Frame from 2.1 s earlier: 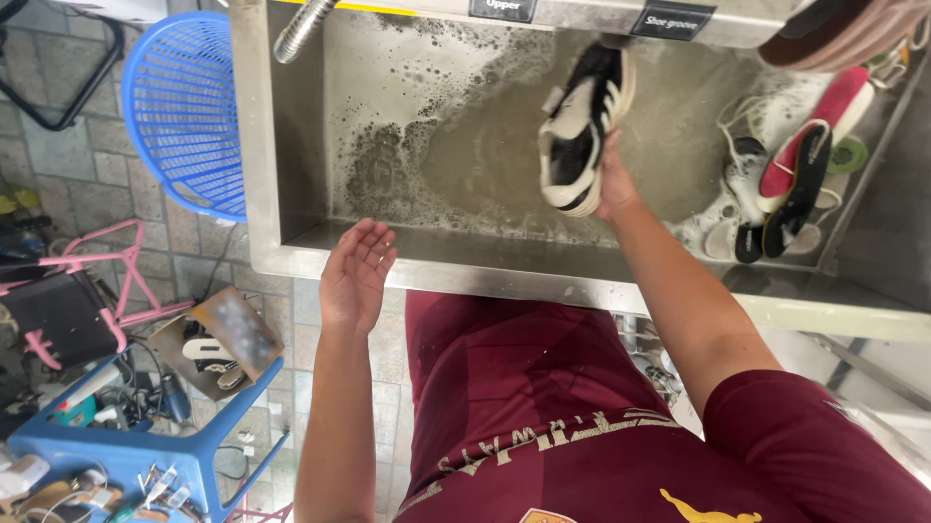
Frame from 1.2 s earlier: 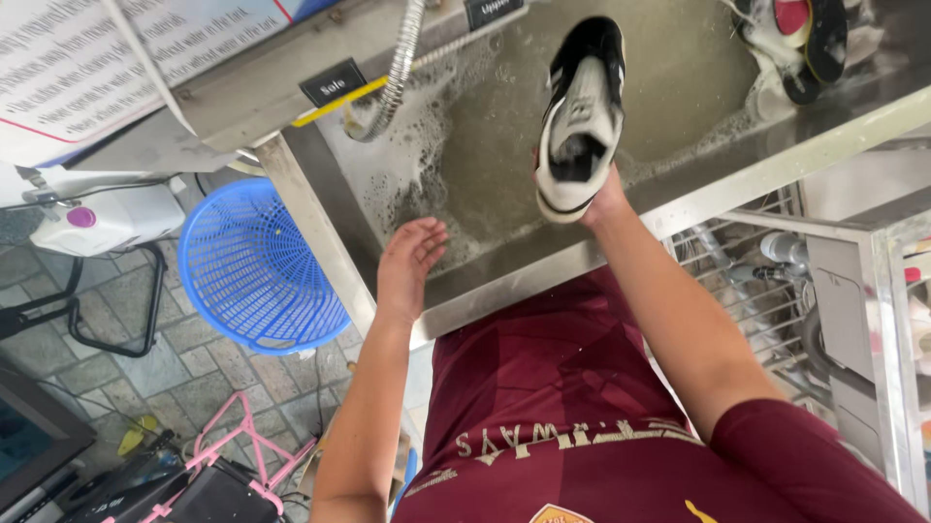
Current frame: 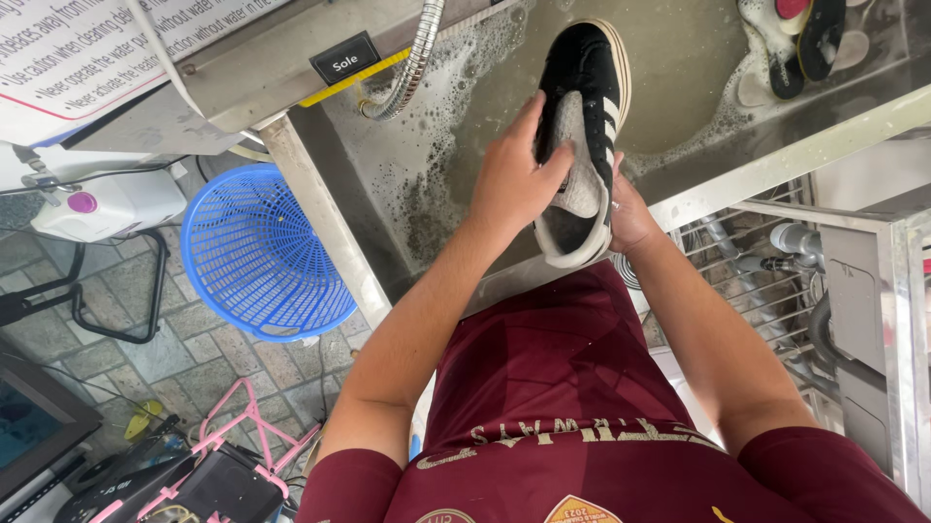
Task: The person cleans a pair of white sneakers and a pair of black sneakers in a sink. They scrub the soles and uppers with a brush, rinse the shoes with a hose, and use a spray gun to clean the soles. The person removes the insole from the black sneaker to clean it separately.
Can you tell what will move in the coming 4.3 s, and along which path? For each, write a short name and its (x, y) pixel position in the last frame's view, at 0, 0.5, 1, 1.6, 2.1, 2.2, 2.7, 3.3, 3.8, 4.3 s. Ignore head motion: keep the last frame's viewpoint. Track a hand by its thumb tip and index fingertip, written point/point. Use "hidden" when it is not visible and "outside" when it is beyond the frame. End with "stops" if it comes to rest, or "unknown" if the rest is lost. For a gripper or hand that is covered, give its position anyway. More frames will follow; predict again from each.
black sneaker with white stripes: (582, 141) (571, 146) (585, 134) (618, 120) (632, 119) (639, 115) (643, 116) (617, 106) (607, 132) (601, 173)
left hand: (562, 141)/(538, 90) (533, 125)/(523, 134) (542, 138)/(538, 116) (476, 145)/(529, 125) (477, 142)/(533, 127) (476, 141)/(532, 125) (475, 140)/(528, 124) (500, 150)/(526, 147) (542, 172)/(549, 142) (504, 116)/(503, 107)
right hand: (620, 151)/(566, 149) (603, 165)/(572, 156) (616, 152)/(578, 140) (638, 149)/(618, 120) (639, 154)/(635, 115) (641, 154)/(638, 113) (637, 162)/(637, 116) (627, 167)/(656, 112) (644, 143)/(604, 132) (626, 170)/(603, 180)

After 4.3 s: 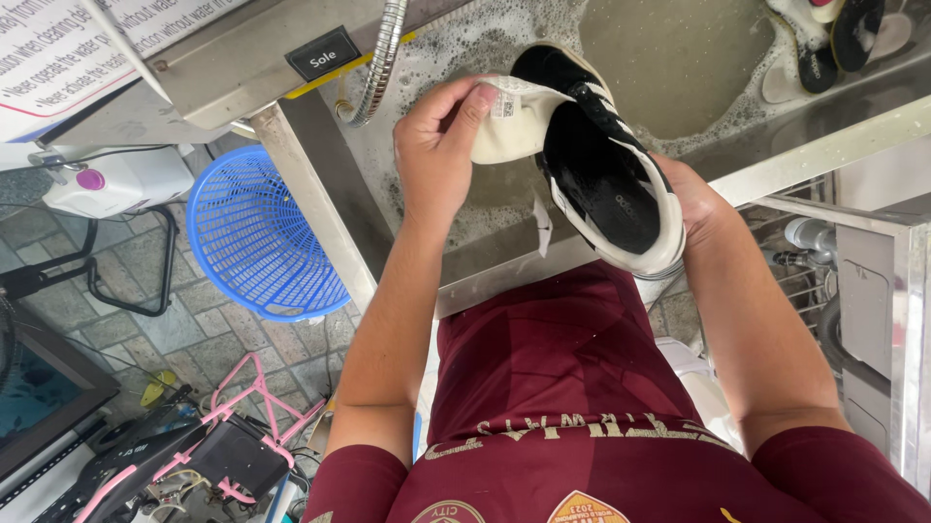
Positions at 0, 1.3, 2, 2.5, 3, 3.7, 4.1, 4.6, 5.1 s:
black sneaker with white stripes: (596, 157) (601, 183) (580, 179) (578, 179) (568, 191) (561, 190) (552, 182) (529, 149) (535, 164)
black insole: (614, 196) (622, 208) (605, 213) (601, 216) (583, 232) hidden hidden hidden hidden
left hand: (490, 94)/(491, 83) (510, 137)/(506, 108) (562, 198)/(594, 162) (566, 186)/(584, 170) (575, 212)/(576, 193) (550, 203)/(548, 200) (544, 201)/(539, 195) (513, 208)/(505, 210) (526, 199)/(532, 180)
right hand: (627, 153)/(602, 162) (621, 162)/(600, 174) (606, 169)/(588, 184) (600, 170)/(581, 183) (582, 165)/(564, 195) (571, 169)/(543, 184) (564, 173)/(549, 166) (540, 151)/(560, 132) (534, 184)/(537, 142)

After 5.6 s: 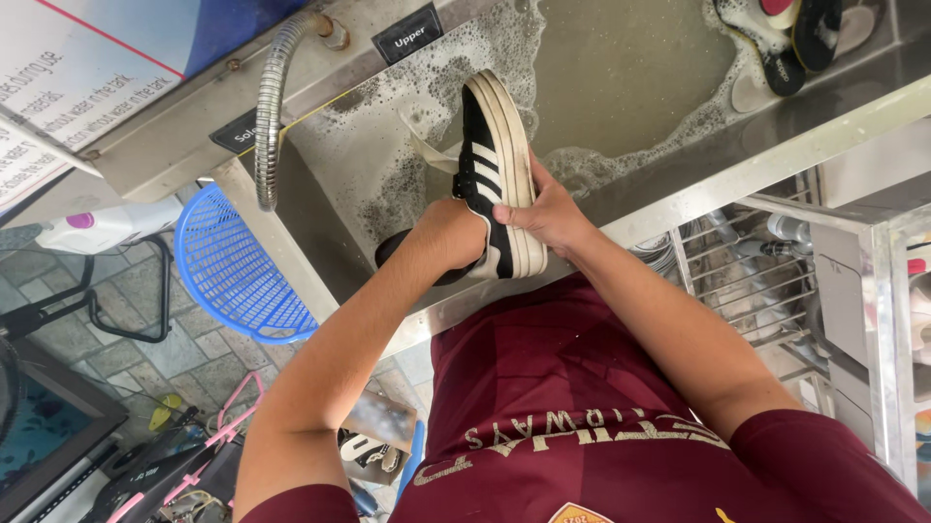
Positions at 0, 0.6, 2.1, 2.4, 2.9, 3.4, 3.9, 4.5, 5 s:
black sneaker with white stripes: (498, 174) (599, 103) (784, 168) (788, 160) (602, 122) (509, 101) (567, 65) (525, 126) (485, 145)
black insole: (415, 259) (429, 227) (588, 120) (789, 1) outside stops
left hand: (476, 236)/(477, 231) (450, 214)/(426, 216) (542, 116)/(543, 120) (671, 57)/(667, 61) (578, 152)/(544, 105) (507, 169)/(479, 122) (439, 233)/(435, 209) (447, 225)/(446, 200) (456, 147)/(476, 131)
right hand: (494, 214)/(518, 148) (592, 129)/(606, 98) (808, 186)/(731, 183) (820, 181)/(744, 169) (656, 113)/(589, 132) (551, 130)/(558, 92) (582, 124)/(604, 53) (565, 136)/(560, 134) (520, 152)/(518, 143)

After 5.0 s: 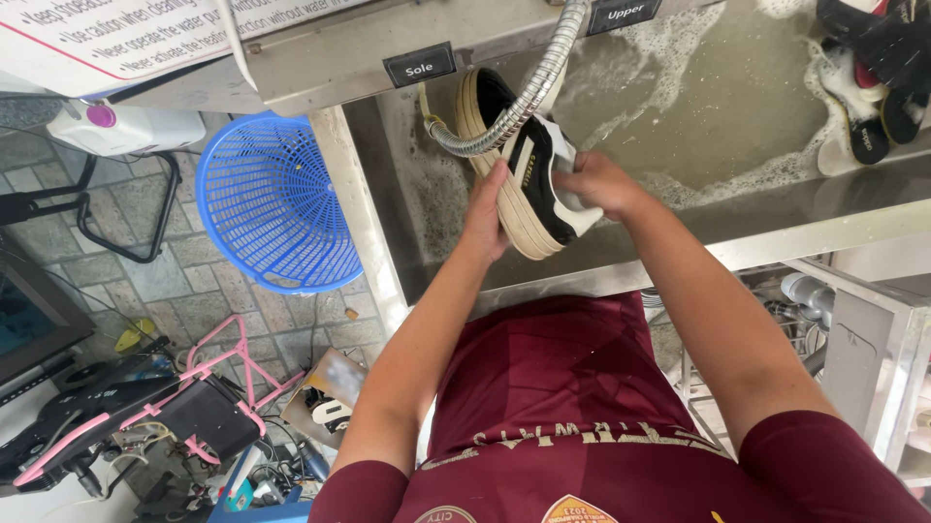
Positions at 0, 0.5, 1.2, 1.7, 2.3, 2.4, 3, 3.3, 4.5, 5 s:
black sneaker with white stripes: (521, 167) (503, 181) (504, 210) (518, 220) (505, 193) (494, 195) (439, 115) (429, 108) (418, 115) (430, 163)
left hand: (496, 164)/(515, 152) (480, 179)/(495, 165) (479, 193)/(511, 196) (521, 211)/(466, 201) (437, 194)/(434, 178) (405, 169)/(425, 151) (367, 23)/(391, 17) (363, 24)/(388, 18) (361, 12)/(392, 15) (358, 89)/(397, 79)
right hand: (552, 180)/(551, 171) (561, 163)/(568, 142) (569, 222)/(545, 220) (546, 267)/(552, 222) (565, 257)/(532, 212) (552, 254)/(519, 213) (454, 101)/(431, 108) (428, 116)/(414, 108) (394, 123)/(420, 78) (445, 241)/(460, 146)

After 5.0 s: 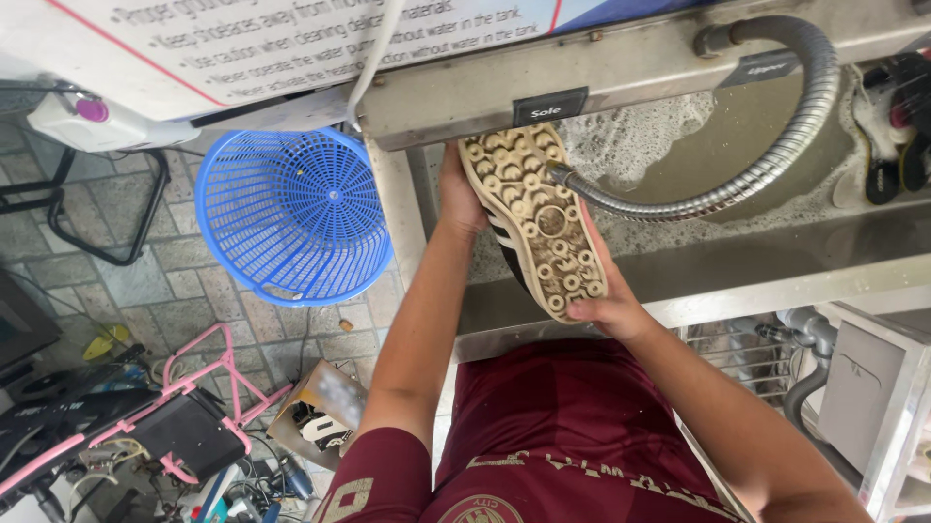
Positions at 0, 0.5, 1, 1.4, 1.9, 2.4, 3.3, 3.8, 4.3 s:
black sneaker with white stripes: (534, 218) (512, 174) (489, 164) (490, 165) (528, 189) (526, 182) (558, 238) (461, 231) (452, 224)
left hand: (453, 136)/(489, 127) (426, 87)/(450, 83) (436, 68)/(462, 70) (433, 69)/(461, 73) (449, 108)/(493, 103) (448, 107)/(482, 108) (448, 199)/(485, 161) (461, 251)/(425, 210) (461, 247)/(421, 201)
right hand: (570, 309)/(576, 206) (499, 239)/(509, 166) (459, 143)/(472, 116) (459, 149)/(470, 120) (525, 264)/(569, 175) (516, 253)/(562, 171) (614, 341)/(627, 238) (723, 132)/(730, 121) outside

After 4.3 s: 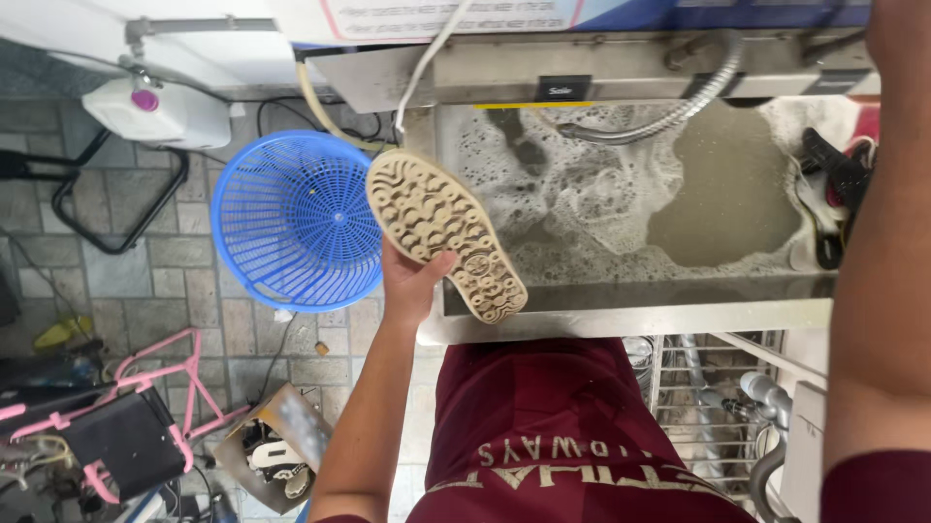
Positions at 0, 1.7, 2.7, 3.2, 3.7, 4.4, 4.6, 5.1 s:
black sneaker with white stripes: (444, 235) (515, 245) (480, 253) (311, 316) (212, 413) (272, 401) (329, 328) (338, 289)
blue spray gun with white bottle: hidden hidden hidden hidden hidden (412, 335) (490, 280) (518, 273)
left hand: (451, 257)/(417, 212) (536, 285)/(564, 278) (453, 295)/(414, 279) (344, 381)/(289, 373) (256, 464)/(211, 470) (294, 450)/(260, 442) (331, 378)/(305, 353) (361, 330)/(316, 311)
right hand: (788, 22)/(803, 2) (674, 166)/(672, 39) (565, 264)/(544, 181) outside unknown

